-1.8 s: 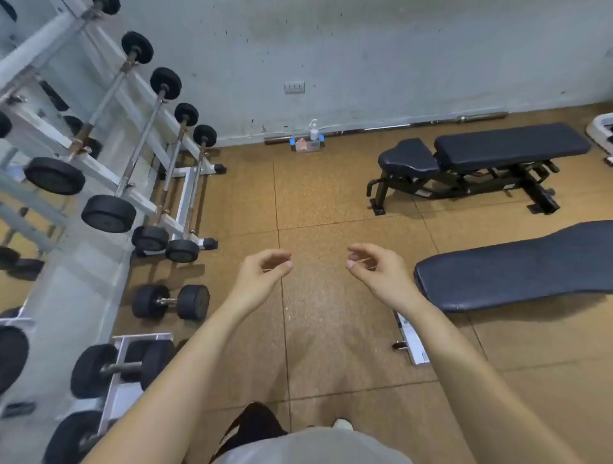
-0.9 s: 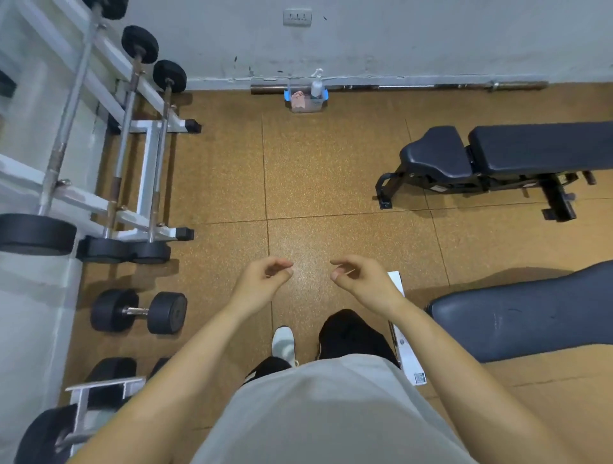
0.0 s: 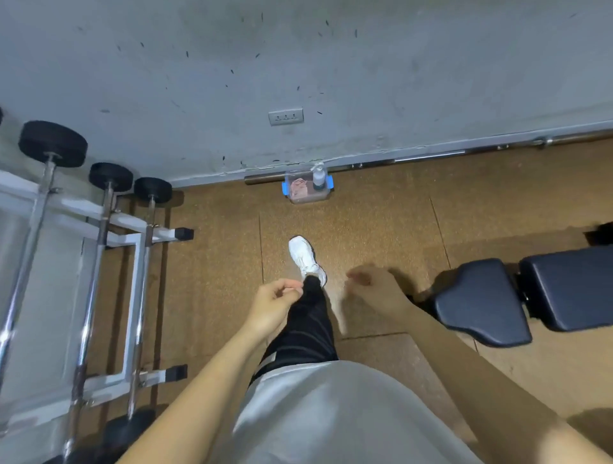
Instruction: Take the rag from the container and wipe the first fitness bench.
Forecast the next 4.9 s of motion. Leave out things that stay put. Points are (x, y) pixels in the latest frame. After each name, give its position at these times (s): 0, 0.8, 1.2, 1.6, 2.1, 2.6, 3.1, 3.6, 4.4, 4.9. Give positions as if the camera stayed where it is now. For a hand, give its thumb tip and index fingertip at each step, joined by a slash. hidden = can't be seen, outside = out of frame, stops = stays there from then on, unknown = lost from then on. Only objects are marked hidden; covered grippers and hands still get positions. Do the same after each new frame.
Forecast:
pink and white striped rag: (298, 188) (298, 188) (298, 188) (300, 185) (317, 173) (359, 175) (431, 260) (471, 303) (508, 312) (487, 293)
left hand: (297, 294)/(304, 291) (301, 172)/(302, 174) (306, 185)/(306, 184) (304, 194)/(302, 193) (313, 173)/(312, 173) (357, 166)/(361, 166) (422, 243)/(420, 245) (474, 283)/(473, 285) (477, 262)/(495, 258) (483, 262)/(496, 257)
right hand: (346, 284)/(345, 279) (319, 174)/(322, 175) (321, 191)/(328, 181) (322, 193)/(327, 182) (322, 180)/(325, 176) (365, 191)/(367, 193) (430, 273)/(430, 273) (484, 324)/(492, 326) (503, 301)/(521, 312) (465, 273)/(486, 281)

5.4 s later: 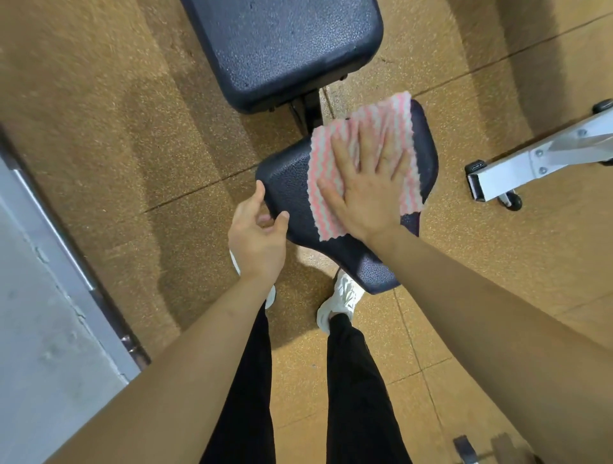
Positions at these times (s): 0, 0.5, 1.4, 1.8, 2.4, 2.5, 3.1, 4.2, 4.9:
pink and white striped rag: (366, 165) (336, 160) (398, 232) (403, 268) (397, 277) (381, 281) (299, 219) (299, 85) (299, 2)
left hand: (284, 214)/(259, 183) (281, 212)/(258, 182) (288, 212)/(262, 188) (328, 278)/(309, 262) (390, 290)/(377, 297) (363, 284)/(356, 290) (260, 204)/(265, 204) (251, 81)/(253, 79) (273, 39)/outside
right hand: (323, 178)/(341, 134) (295, 158)/(312, 134) (388, 237)/(424, 204) (402, 281)/(414, 259) (409, 291)/(414, 269) (403, 293)/(407, 266) (334, 260)/(314, 224) (354, 78)/(352, 71) (299, 38)/outside

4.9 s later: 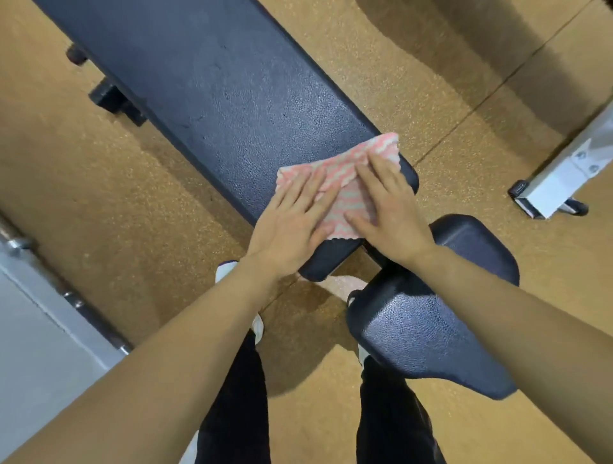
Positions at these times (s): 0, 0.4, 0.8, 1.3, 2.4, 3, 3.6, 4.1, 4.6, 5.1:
pink and white striped rag: (340, 187) (320, 221) (297, 201) (281, 126) (198, 97) (170, 19) outside outside outside outside
left hand: (329, 224)/(333, 183) (293, 251)/(310, 218) (260, 217)/(281, 193) (176, 124)/(164, 78) (96, 58)/(77, 15) (77, 66)/(77, 21) outside outside outside outside
right hand: (349, 212)/(361, 164) (320, 248)/(350, 207) (273, 224)/(318, 190) (225, 146)/(262, 97) (157, 132)/(164, 80) (125, 34)/outside outside (57, 44)/outside outside outside

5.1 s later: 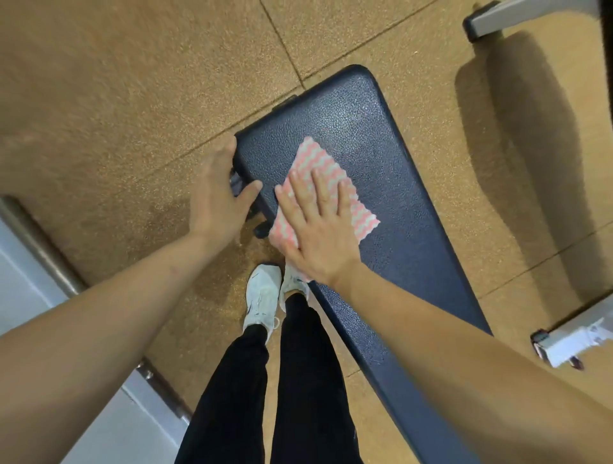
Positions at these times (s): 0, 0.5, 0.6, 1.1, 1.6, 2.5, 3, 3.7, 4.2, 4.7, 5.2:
pink and white striped rag: (321, 206) (351, 129) (349, 128) (281, 157) (326, 104) (415, 225) (456, 310) (474, 345) (503, 404) (468, 448) outside
left hand: (256, 181)/(231, 137) (260, 182)/(235, 141) (260, 182)/(235, 143) (231, 189)/(224, 151) (268, 149)/(264, 115) (329, 225)/(346, 186) (371, 306)/(380, 267) (497, 358)/(484, 324) (523, 426)/(519, 392) outside/(449, 454) outside
right hand: (278, 235)/(285, 185) (324, 115)/(350, 70) (324, 107)/(354, 66) (233, 176)/(230, 133) (318, 69)/(343, 75) (419, 208)/(431, 192) (463, 294)/(475, 275) (449, 436)/(482, 433) outside outside outside

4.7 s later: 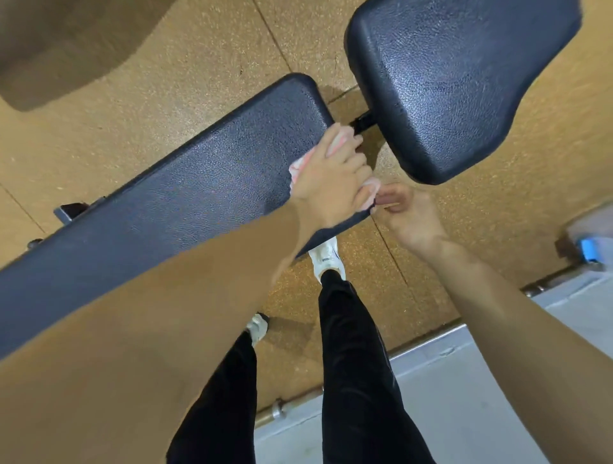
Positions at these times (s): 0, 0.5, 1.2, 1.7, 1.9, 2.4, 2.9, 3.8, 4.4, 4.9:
pink and white striped rag: (333, 165) (348, 201) (317, 241) (282, 256) (289, 256) (241, 284) (163, 328) (83, 372) (30, 401) outside
left hand: (367, 188)/(351, 181) (326, 229)/(324, 193) (282, 286)/(273, 251) (283, 261)/(297, 263) (286, 246)/(299, 248) (222, 276)/(239, 276) (133, 324)/(165, 318) (42, 374)/(83, 362) (9, 391)/(22, 399) (5, 368)/outside
right hand: (372, 213)/(373, 197) (362, 207)/(371, 186) (311, 234)/(310, 235) (298, 251)/(298, 250) (311, 248)/(310, 248) (262, 279)/(247, 254) (237, 306)/(213, 276) (104, 362)/(74, 340) (107, 360)/(75, 341) (106, 355)/(78, 341)

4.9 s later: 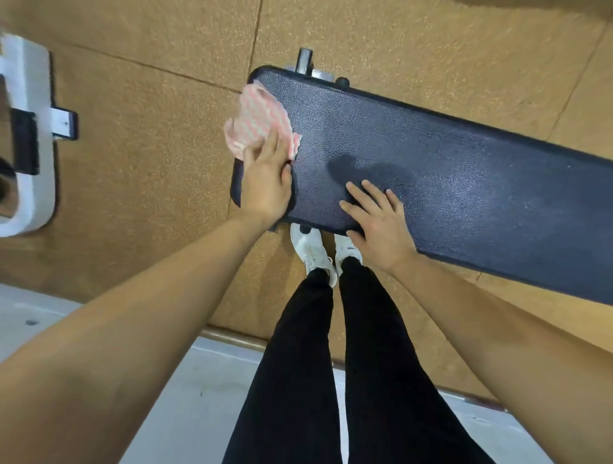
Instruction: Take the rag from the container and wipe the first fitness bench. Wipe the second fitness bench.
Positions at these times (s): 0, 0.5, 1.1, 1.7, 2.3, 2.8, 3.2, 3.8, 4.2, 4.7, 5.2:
pink and white striped rag: (261, 124) (303, 152) (451, 193) (179, 218) outside hidden hidden outside outside outside outside
left hand: (283, 167)/(284, 135) (259, 215)/(255, 181) (271, 220)/(268, 186) (133, 207)/(155, 191) outside unknown
right hand: (353, 229)/(346, 200) (276, 189)/(270, 146) (424, 194)/(450, 175) (175, 204)/(178, 199) outside unknown

